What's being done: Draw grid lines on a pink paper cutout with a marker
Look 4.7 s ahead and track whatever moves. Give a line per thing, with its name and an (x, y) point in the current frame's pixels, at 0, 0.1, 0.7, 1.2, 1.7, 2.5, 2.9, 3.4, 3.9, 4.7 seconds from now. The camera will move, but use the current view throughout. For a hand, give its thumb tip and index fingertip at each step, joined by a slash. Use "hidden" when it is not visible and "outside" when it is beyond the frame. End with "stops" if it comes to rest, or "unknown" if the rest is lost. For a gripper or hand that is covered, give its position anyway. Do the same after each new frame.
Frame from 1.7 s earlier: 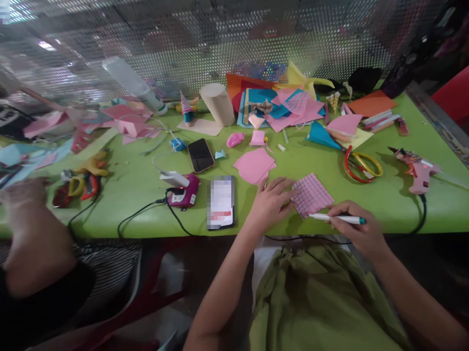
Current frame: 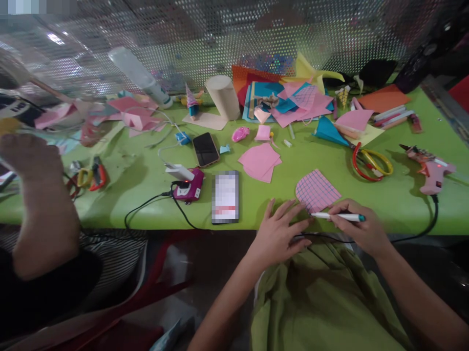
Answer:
white marker with teal end: (339, 216) (338, 216) (339, 215) (360, 202) (367, 200) (380, 196) (398, 175) (361, 163) (321, 141) hidden
pink paper cutout with grid lines: (317, 191) (317, 191) (317, 191) (317, 191) (317, 191) (316, 189) (313, 190) (317, 190) (316, 193) (338, 136)
left hand: (311, 241)/(312, 223) (311, 242)/(312, 223) (311, 240)/(314, 220) (310, 238)/(314, 220) (307, 237)/(313, 219) (305, 187)/(299, 174) (306, 187)/(299, 174) (310, 190)/(306, 175) (317, 188)/(313, 172) (316, 130)/(304, 129)
right hand: (331, 215)/(331, 216) (331, 215)/(331, 217) (333, 214)/(332, 216) (352, 200)/(353, 203) (360, 195)/(361, 198) (377, 193)/(373, 194) (396, 171)/(388, 172) (361, 166)/(351, 164) (326, 152)/(315, 147) (354, 137)/(350, 135)

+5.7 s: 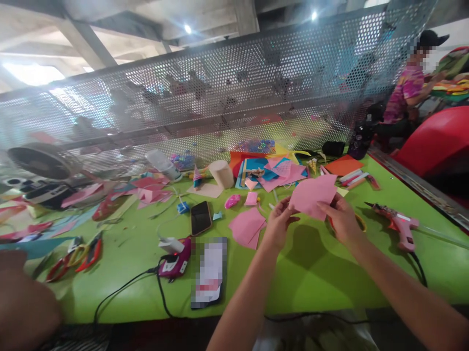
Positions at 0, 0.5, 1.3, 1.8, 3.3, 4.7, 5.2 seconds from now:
pink paper cutout with grid lines: (313, 196) (291, 192) (305, 201) (309, 198) (311, 205) stops
left hand: (297, 205)/(296, 199) (291, 202)/(288, 209) (305, 213)/(301, 212) (311, 214)/(307, 208) (306, 209)/(305, 201) (307, 207)/(305, 205) (309, 211)/(308, 203)
right hand: (315, 202)/(317, 192) (319, 206)/(314, 190) (311, 208)/(313, 208) (317, 202)/(322, 206) (313, 206)/(315, 205) stops

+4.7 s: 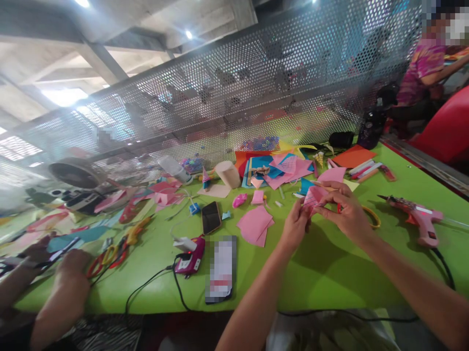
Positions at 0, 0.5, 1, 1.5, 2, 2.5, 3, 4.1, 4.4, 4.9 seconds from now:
left hand: (312, 204)/(311, 202) (314, 208)/(315, 200) (318, 211)/(321, 201) (312, 209)/(312, 196) (310, 211)/(310, 199) (312, 209)/(308, 197) (310, 205)/(306, 198) (307, 209)/(310, 207) (311, 212)/(309, 217) (313, 211)/(310, 215)
right hand: (317, 205)/(321, 205) (319, 202)/(324, 204) (323, 198)/(330, 201) (322, 201)/(326, 202) (317, 208)/(319, 209) (319, 202)/(319, 204) (321, 200)/(320, 198) (325, 199)/(327, 200) stops

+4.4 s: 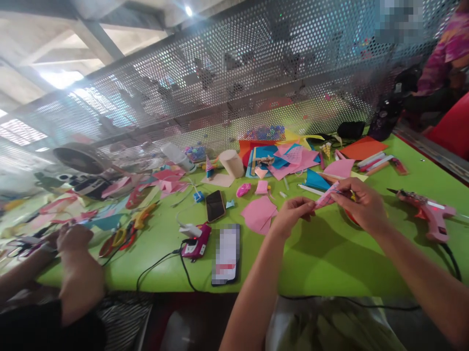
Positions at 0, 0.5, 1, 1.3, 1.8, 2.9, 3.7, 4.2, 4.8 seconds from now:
left hand: (318, 204)/(315, 209) (320, 203)/(316, 207) (321, 204)/(320, 206) (322, 203)/(321, 206) (320, 201)/(318, 203) (318, 200)/(318, 204) (328, 206)/(326, 209) (321, 203)/(322, 196) (323, 204)/(325, 193)
right hand: (332, 194)/(334, 195) (334, 191)/(338, 194) (338, 189)/(344, 195) (339, 189)/(345, 194) (337, 187)/(342, 186) (339, 187)/(342, 181) (325, 201)/(324, 197) (323, 199)/(324, 195) (325, 198)/(327, 199)

